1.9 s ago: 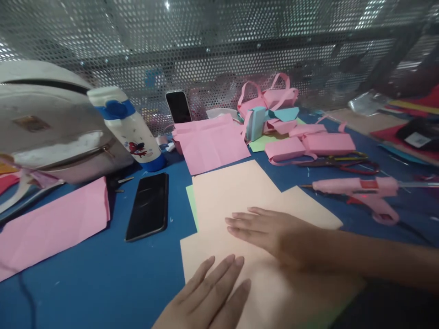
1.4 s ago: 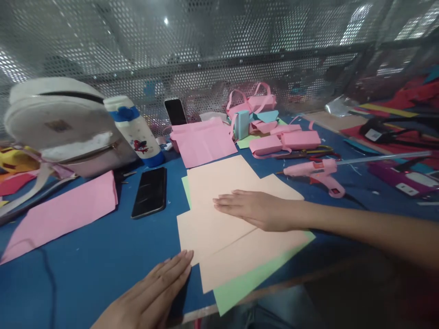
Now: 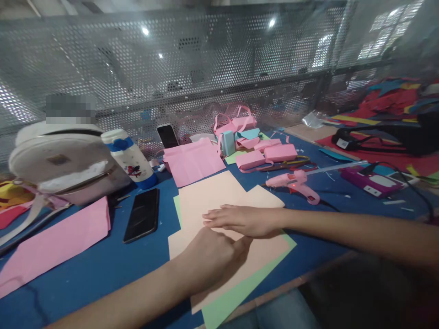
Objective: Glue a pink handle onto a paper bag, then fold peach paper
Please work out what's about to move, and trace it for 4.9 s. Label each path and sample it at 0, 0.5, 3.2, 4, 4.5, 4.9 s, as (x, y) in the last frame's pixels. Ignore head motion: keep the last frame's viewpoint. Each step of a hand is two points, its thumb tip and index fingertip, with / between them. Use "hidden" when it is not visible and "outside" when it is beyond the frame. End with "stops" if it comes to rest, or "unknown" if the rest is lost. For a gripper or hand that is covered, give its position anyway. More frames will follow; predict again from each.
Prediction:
peach paper sheet: (223, 230) (221, 230) (225, 233) (226, 229) (215, 241) (220, 243)
left hand: (232, 248)/(242, 243) (260, 241)/(259, 233) unknown
right hand: (220, 228)/(201, 227) (224, 229)/(204, 230) (221, 232)/(206, 220) (226, 226)/(223, 211) (222, 218)/(221, 216) (229, 220)/(227, 220)

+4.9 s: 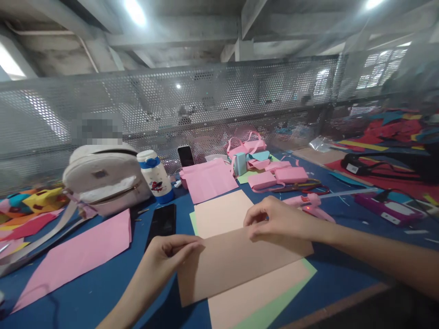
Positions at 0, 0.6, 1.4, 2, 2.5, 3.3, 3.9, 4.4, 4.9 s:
peach paper sheet: (244, 259) (246, 258) (232, 259) (232, 265) (232, 264) (234, 261) stops
left hand: (200, 244)/(204, 248) (200, 246)/(205, 245) (186, 250)/(191, 245) (201, 242)/(205, 245) (204, 241)/(207, 246) (212, 240)/(214, 246) (208, 242)/(217, 244) (214, 248)/(224, 241) (205, 301)/(230, 291)
right hand: (251, 236)/(249, 236) (252, 233)/(250, 235) (243, 231)/(239, 231) (245, 235)/(241, 236) (246, 234)/(241, 235) (228, 230)/(229, 234) (222, 236)/(222, 237) (229, 240)/(224, 240) (241, 243)/(222, 239)

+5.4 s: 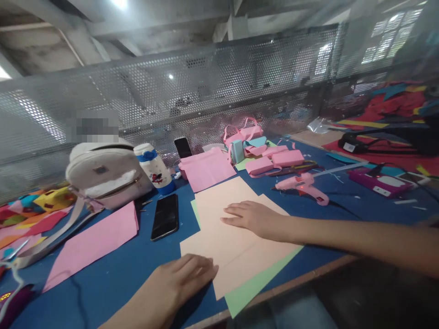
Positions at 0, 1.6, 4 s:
peach paper sheet: (233, 238) (232, 235) (230, 218)
left hand: (192, 289)/(224, 268) (274, 250)/(289, 230) (188, 259)/(207, 255)

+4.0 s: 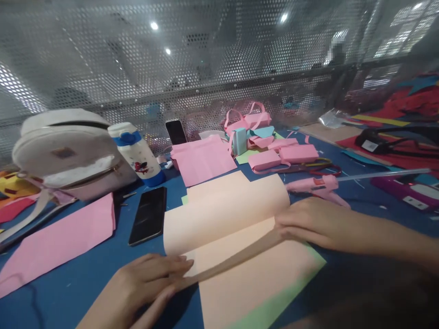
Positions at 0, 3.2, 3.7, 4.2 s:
peach paper sheet: (230, 228) (226, 220) (228, 225) (228, 230)
right hand: (279, 231)/(291, 242) (258, 225)/(247, 228) (262, 226)/(247, 230) (257, 245)/(242, 240)

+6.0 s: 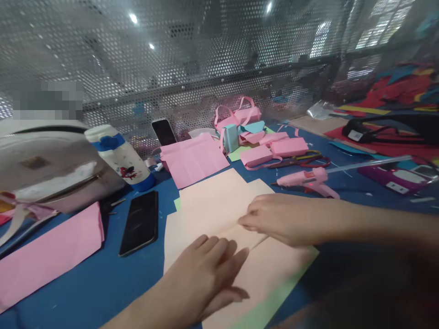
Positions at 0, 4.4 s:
peach paper sheet: (223, 233) (218, 223)
left hand: (250, 303)/(250, 252) (186, 256)/(201, 248)
right hand: (264, 227)/(254, 234) (252, 214)/(241, 226)

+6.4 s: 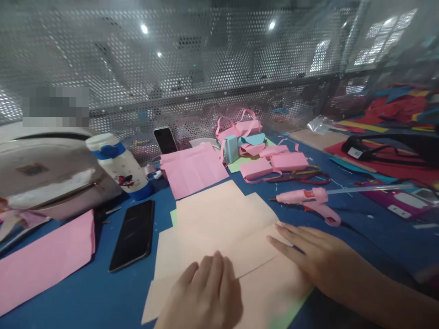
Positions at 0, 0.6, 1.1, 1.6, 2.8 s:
peach paper sheet: (219, 253) outside outside (226, 290) (232, 289)
left hand: (229, 275)/(233, 264) (173, 249)/(191, 244) outside/(209, 279) (187, 273)/(195, 249) (184, 273)/(193, 230)
right hand: (300, 250)/(271, 239) (287, 264)/(250, 233) (248, 270)/(259, 255) (250, 232)/(248, 229) (259, 328)/(239, 324)

